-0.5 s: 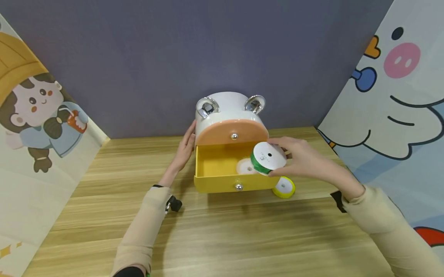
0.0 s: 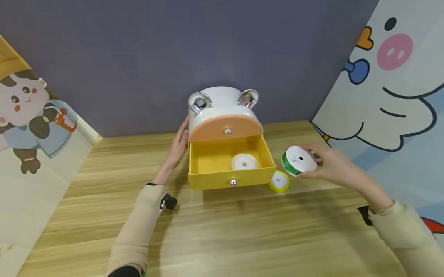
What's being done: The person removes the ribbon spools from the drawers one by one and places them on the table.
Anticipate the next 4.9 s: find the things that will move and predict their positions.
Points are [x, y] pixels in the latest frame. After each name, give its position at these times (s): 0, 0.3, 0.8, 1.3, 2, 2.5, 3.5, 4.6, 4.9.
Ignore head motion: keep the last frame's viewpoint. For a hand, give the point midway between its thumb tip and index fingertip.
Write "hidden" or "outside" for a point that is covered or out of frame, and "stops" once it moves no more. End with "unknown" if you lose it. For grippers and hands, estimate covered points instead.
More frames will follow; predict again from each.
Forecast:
green ribbon spool: [299, 162] [307, 167] [310, 179] stops
cream ribbon spool: [244, 163] [244, 163] [244, 163] [244, 163] [244, 163] [244, 163] [242, 162] [244, 152] [250, 149]
right hand: [302, 163] [309, 169] [313, 182] [313, 185] [310, 161] [261, 151] [247, 161] [246, 155] [252, 151]

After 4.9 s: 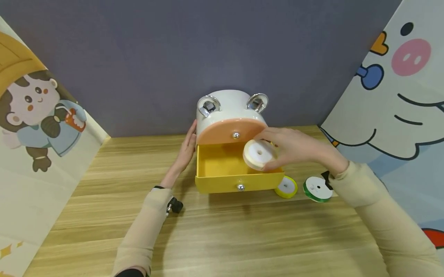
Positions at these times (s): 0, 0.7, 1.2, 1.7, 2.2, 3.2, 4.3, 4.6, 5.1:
cream ribbon spool: [259, 155] [298, 165] [314, 188] [302, 207] [290, 215] [288, 220] stops
right hand: [261, 157] [301, 169] [316, 190] [304, 210] [291, 217] [281, 214] [241, 191] [241, 191] [240, 186]

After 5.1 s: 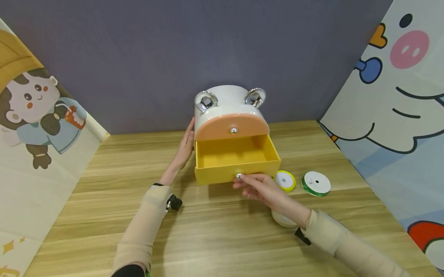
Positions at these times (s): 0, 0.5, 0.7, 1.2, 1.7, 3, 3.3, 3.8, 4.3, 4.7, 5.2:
yellow drawer: [237, 161] [235, 157] [234, 154] [233, 150] [232, 148] stops
right hand: [239, 180] [236, 171] [235, 166] [233, 159] [232, 153] [232, 151] [234, 155] [233, 168] [230, 166] [230, 168] [231, 177]

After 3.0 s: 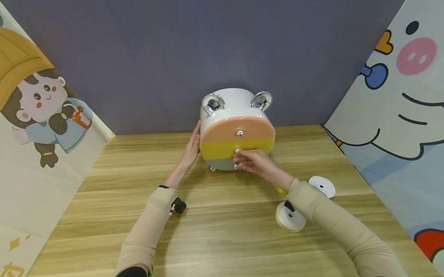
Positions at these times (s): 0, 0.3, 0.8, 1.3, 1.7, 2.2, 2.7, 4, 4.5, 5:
gray-green drawer: [233, 164] [233, 164] [233, 164] [236, 164] [237, 164] [236, 168] [238, 173] [239, 179] stops
right hand: [238, 154] [239, 157] [238, 171] [234, 169] [234, 170] [236, 180] [237, 193] [240, 196] [239, 181] [238, 183]

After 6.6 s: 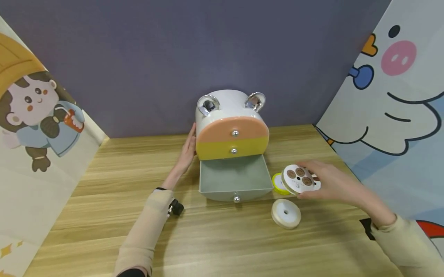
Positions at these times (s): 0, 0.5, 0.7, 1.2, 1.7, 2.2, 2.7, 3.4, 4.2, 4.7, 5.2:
white spool with brown circles: [301, 179] [322, 207] [322, 212] [322, 216] [322, 217] [318, 212] stops
right hand: [300, 182] [325, 211] [325, 217] [323, 221] [322, 221] [324, 210] [281, 211] [235, 208] [235, 204] [236, 199] [236, 196]

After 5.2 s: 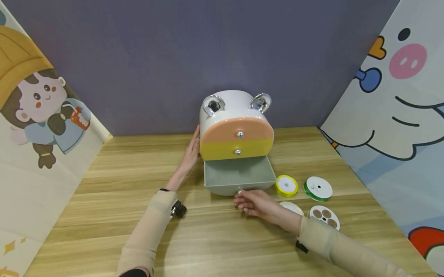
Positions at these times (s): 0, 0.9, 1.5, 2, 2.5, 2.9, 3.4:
gray-green drawer: [239, 176] [238, 173] [238, 171] [237, 170] [236, 168] stops
right hand: [239, 197] [237, 189] [237, 185] [237, 183] [236, 180] [236, 177] [235, 174]

